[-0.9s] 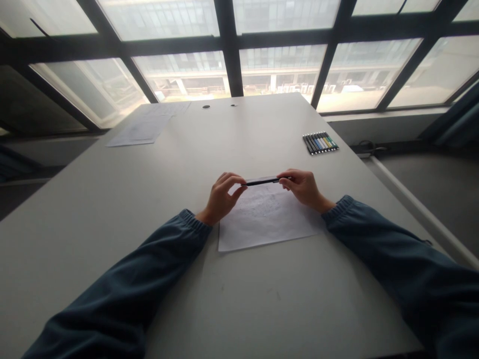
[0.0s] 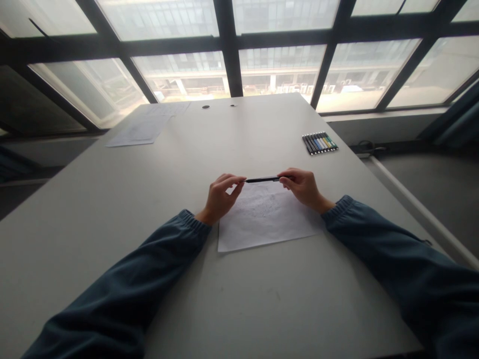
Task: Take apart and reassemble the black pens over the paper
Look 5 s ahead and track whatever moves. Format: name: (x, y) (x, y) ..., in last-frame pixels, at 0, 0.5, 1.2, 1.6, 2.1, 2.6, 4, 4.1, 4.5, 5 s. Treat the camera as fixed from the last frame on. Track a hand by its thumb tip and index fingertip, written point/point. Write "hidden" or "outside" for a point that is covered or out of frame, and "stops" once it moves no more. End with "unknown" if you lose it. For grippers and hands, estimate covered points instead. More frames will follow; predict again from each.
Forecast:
black pen: (266, 179) (268, 179) (279, 168) (267, 177) (266, 186) stops
thin pen ink refill: hidden (245, 180) (254, 180) (264, 202) (266, 205) (264, 199) stops
left hand: (245, 184)/(247, 181) (243, 183)/(243, 183) (243, 184)/(242, 184) (255, 202)/(255, 203) (256, 205)/(257, 206) (254, 201)/(254, 201) (250, 192)/(252, 189) (246, 187)/(248, 186) (250, 194)/(251, 196) (248, 192)/(252, 190)
right hand: (279, 178)/(278, 178) (281, 176)/(280, 176) (291, 165)/(289, 166) (277, 175)/(275, 173) (275, 185)/(276, 185) (270, 191)/(268, 192) (273, 195)/(273, 197) (273, 194)/(274, 197) (273, 191)/(276, 196) (273, 188)/(278, 196)

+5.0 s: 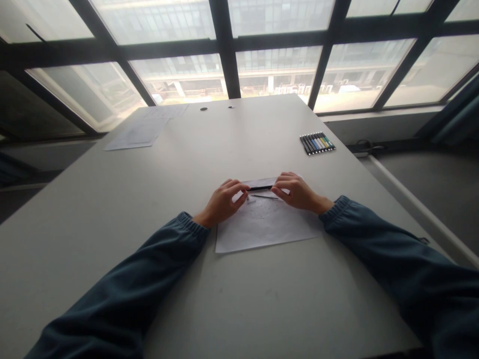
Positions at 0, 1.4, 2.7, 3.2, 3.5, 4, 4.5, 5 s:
thin pen ink refill: (264, 196) (263, 197) (261, 197) (261, 193) (264, 181) (261, 185) (259, 187) (259, 192)
left hand: (247, 194)/(251, 191) (250, 197)/(251, 198) (252, 202)/(252, 203) (252, 201)/(251, 203) (246, 190)/(247, 190) (245, 188)/(244, 189) (247, 190)/(246, 190) (251, 196)/(250, 193)
right hand: (272, 189)/(277, 197) (277, 182)/(282, 191) (272, 197)/(274, 200) (272, 193)/(274, 197) (276, 182)/(276, 186) (275, 185)/(275, 189) (273, 189)/(272, 191) (270, 193)/(269, 195)

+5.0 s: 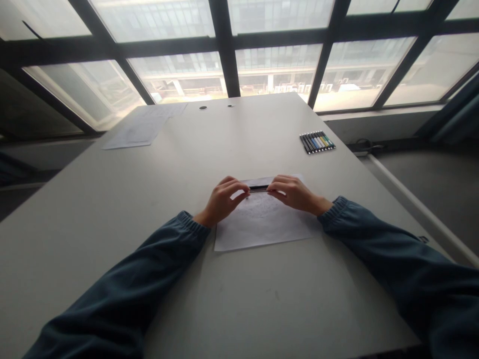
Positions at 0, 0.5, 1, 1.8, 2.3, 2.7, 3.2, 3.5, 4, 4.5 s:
black pen: (260, 186) (260, 186) (260, 186) (260, 186) (260, 186) (260, 186) (260, 186) (260, 186) (263, 186) (268, 178)
thin pen ink refill: (258, 191) (258, 193) (258, 181) (259, 182) (259, 187) (259, 190) (259, 193) (260, 191) (261, 191) (249, 175)
left hand: (250, 195)/(250, 192) (252, 198)/(253, 194) (247, 188)/(243, 190) (246, 187)/(246, 186) (248, 189)/(248, 187) (249, 193)/(254, 188) (251, 195)/(253, 195) (249, 193)/(250, 193) (249, 193)/(251, 193) (237, 181)/(238, 182)
right hand: (270, 193)/(269, 195) (268, 194)/(268, 198) (273, 184)/(273, 190) (273, 185)/(273, 190) (272, 189)/(270, 193) (270, 190)/(270, 196) (269, 194)/(268, 198) (277, 178)/(270, 177) (271, 188)/(268, 187) (276, 179)/(276, 180)

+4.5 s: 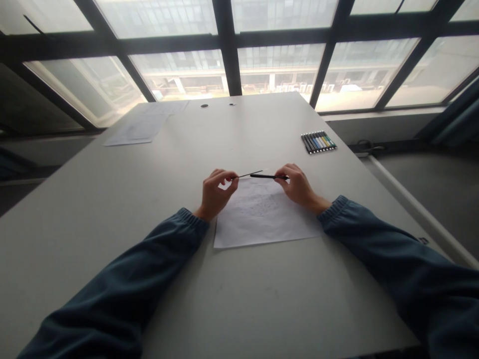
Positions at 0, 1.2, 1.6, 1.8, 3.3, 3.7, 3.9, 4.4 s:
black pen: (268, 177) (269, 174) (263, 180) (262, 180) (262, 182) stops
left hand: (237, 179)/(238, 180) (238, 180)/(239, 181) (242, 184)/(243, 185) (244, 184)/(244, 185) (247, 187)/(245, 185) stops
right hand: (276, 178)/(276, 179) (279, 174)/(277, 174) (274, 179)/(272, 180) (273, 180)/(272, 181) (273, 183)/(272, 183) (272, 185)/(270, 184) (272, 184)/(270, 186) (272, 183)/(275, 191)

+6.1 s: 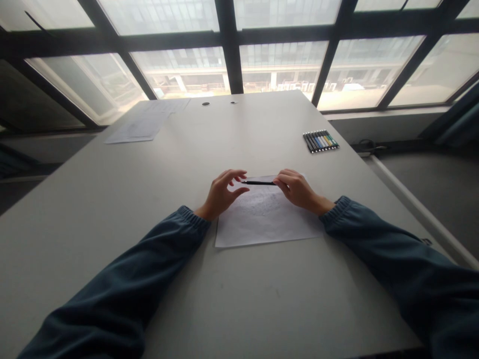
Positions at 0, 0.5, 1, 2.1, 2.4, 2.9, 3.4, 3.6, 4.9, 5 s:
black pen: (263, 183) (263, 184) (263, 185) (263, 184) (263, 184) (263, 184) (263, 184) (263, 185) (254, 176) (254, 176)
left hand: (251, 189)/(247, 175) (239, 177)/(238, 192) (244, 181)/(239, 195) (249, 188)/(247, 182) (240, 180)/(242, 189) (246, 184)/(243, 190) (247, 186)/(247, 185) (248, 187)/(248, 186) (235, 173)/(234, 169) (235, 173)/(234, 169)

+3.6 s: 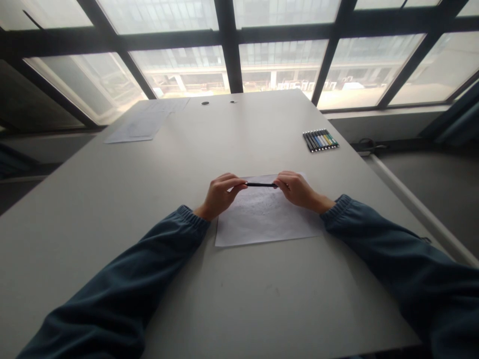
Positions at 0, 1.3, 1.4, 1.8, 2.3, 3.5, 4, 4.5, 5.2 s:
black pen: (263, 184) (254, 175) (254, 175) (256, 173) (298, 145) (302, 147) (301, 143) stops
left hand: (248, 186)/(248, 185) (235, 172)/(234, 168) (235, 172)/(234, 169) (233, 171)/(233, 164) (234, 175)/(238, 172) (238, 179)/(241, 180) (238, 179)/(241, 180) (238, 180)/(243, 181) (239, 182)/(243, 183)
right hand: (274, 180)/(280, 191) (276, 179)/(274, 182) (275, 179)/(275, 183) (277, 177)/(276, 182) (309, 154)/(309, 158) (310, 157)/(308, 159) (308, 154)/(307, 156) stops

